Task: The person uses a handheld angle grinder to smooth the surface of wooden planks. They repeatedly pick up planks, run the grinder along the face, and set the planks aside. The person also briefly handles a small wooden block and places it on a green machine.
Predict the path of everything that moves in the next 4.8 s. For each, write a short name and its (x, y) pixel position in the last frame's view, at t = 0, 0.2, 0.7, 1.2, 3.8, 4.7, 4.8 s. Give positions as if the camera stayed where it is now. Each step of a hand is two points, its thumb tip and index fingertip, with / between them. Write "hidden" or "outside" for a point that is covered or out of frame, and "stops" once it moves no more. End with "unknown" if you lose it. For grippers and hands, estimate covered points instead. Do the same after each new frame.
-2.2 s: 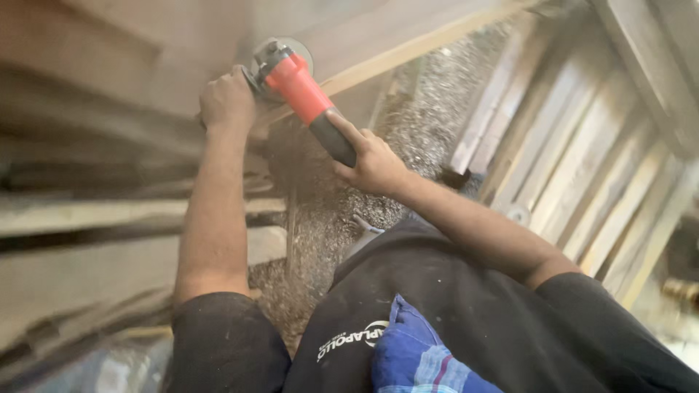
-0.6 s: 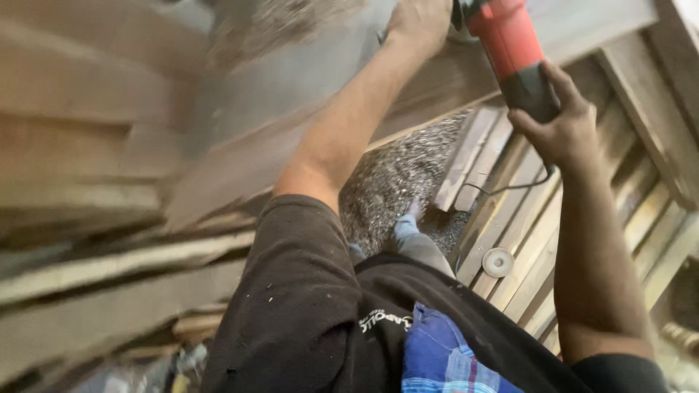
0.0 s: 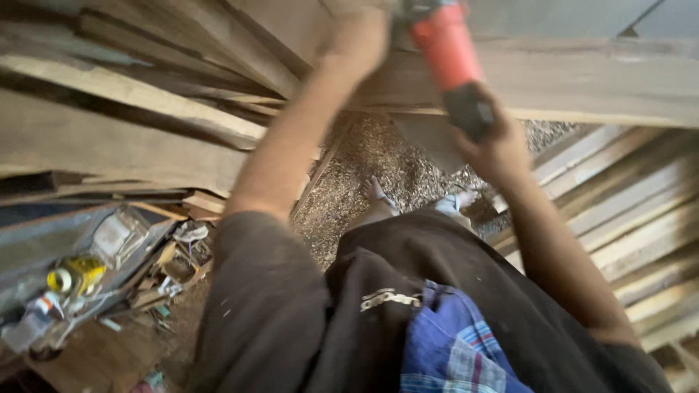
red and black angle grinder: (448, 49) (374, 55) (483, 73) (518, 62) (473, 56) (380, 107) (400, 115)
left hand: (376, 23)/(377, 29) (308, 31)/(308, 32) (422, 20)/(421, 26) (460, 6)/(462, 6) (380, 18)/(387, 10) (310, 87)/(315, 72) (332, 94)/(333, 80)
right hand: (450, 131)/(475, 82) (386, 134)/(404, 85) (470, 156)/(504, 116) (495, 143)/(542, 98) (473, 138)/(505, 84) (396, 190)/(423, 139) (414, 197)/(441, 150)

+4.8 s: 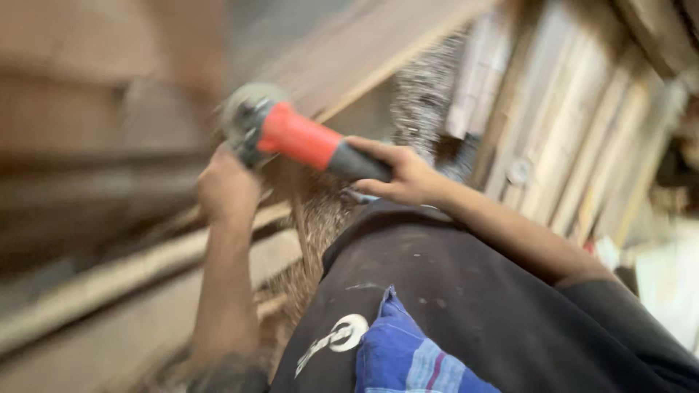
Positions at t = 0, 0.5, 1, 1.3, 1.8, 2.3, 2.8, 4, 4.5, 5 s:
red and black angle grinder: (300, 139) (389, 68) outside outside outside (427, 46) (523, 139) hidden hidden (540, 127)
left hand: (240, 164)/(232, 153) (381, 29)/(365, 25) (616, 54)/outside (646, 16)/outside outside (496, 43)/(475, 35) (604, 149)/(594, 135) outside outside (515, 8)/outside
right hand: (359, 190)/(349, 139) (468, 108)/(458, 57) outside outside outside (478, 112)/(489, 61) (562, 207)/(532, 180) unknown

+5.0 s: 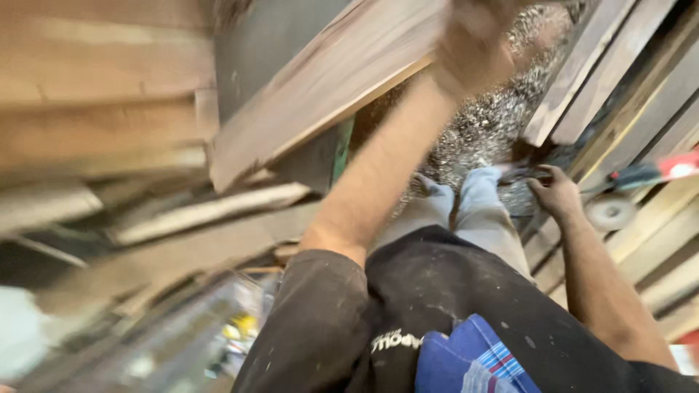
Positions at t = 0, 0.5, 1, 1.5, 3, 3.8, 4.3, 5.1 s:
wide brown wooden plank: (366, 60) (366, 60) (382, 74) (383, 59) (404, 274) (377, 369) outside outside
left hand: (546, 34)/outside (273, 214)/(283, 211) (249, 156)/(262, 152) (246, 182)/(267, 173) (316, 152)/(327, 133) (514, 391)/(519, 367) outside outside
right hand: (517, 169)/(536, 151) (546, 200)/(572, 189) (498, 65)/(495, 49) unknown

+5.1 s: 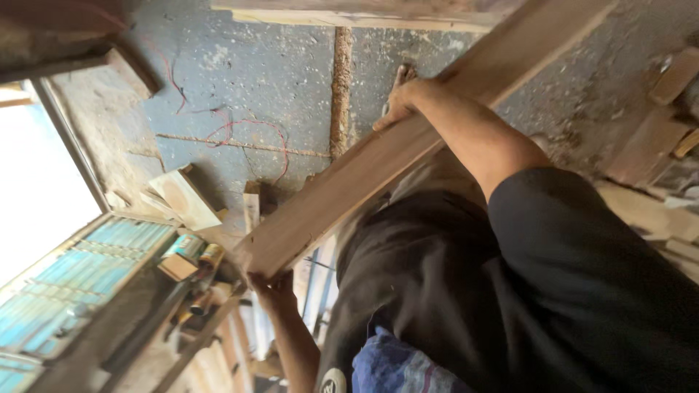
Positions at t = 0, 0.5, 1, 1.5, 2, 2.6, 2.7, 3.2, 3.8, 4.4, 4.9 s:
wide brown wooden plank: (410, 136) (338, 54) (330, 68) (323, 81) stops
left hand: (241, 272)/(248, 264) (199, 135)/(203, 138) (209, 42)/(205, 38) (269, 136)/(269, 129) (201, 108)/(202, 102) (327, 223)/(319, 219) (335, 238)/(330, 236) (407, 262)/(408, 256) (352, 209)/(346, 202) (459, 292)/(464, 290) (486, 284)/(483, 281)
right hand: (372, 137)/(387, 113) (328, 65)/(358, 59) (326, 50)/(347, 50) (365, 139)/(378, 133) (395, 123)/(412, 110) (482, 79)/(496, 61) (460, 76)/(466, 54) (436, 120)/(426, 87) (500, 20)/outside (424, 96)/(407, 56) (387, 172)/(367, 157)

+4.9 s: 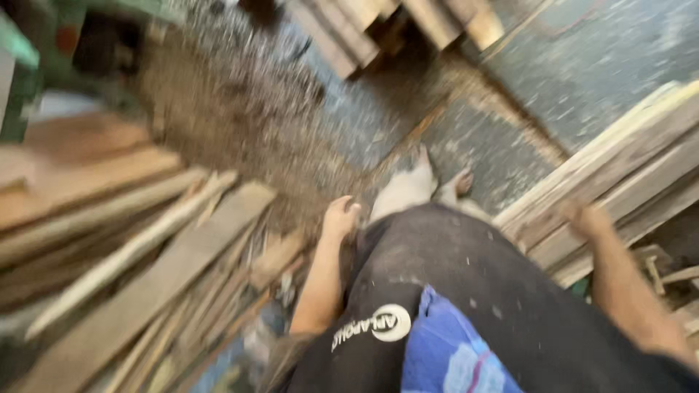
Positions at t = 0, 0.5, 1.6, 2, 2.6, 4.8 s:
left hand: (362, 196)/(352, 187) (253, 147)/(274, 140) (256, 177)/(260, 182) (268, 185)/(282, 190) (184, 125)/(179, 132) outside
right hand: (541, 194)/(554, 180) (278, 62)/(269, 47) (316, 75)/(329, 70) (345, 59)/(353, 55) outside unknown

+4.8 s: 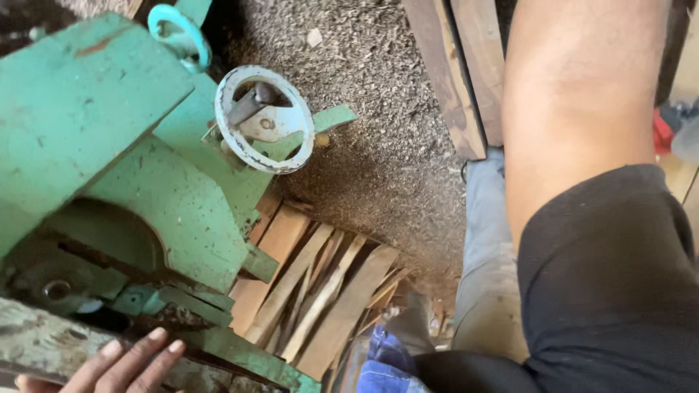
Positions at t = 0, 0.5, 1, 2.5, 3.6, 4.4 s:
wide pinkish wooden plank: hidden hidden (579, 115) (564, 239) (303, 257) (261, 244)
left hand: (175, 379)/(170, 345) (187, 367)/(181, 326) (195, 298)/(188, 260) (401, 303)/(380, 276) (295, 346)/(305, 332) (251, 372)/(244, 367)

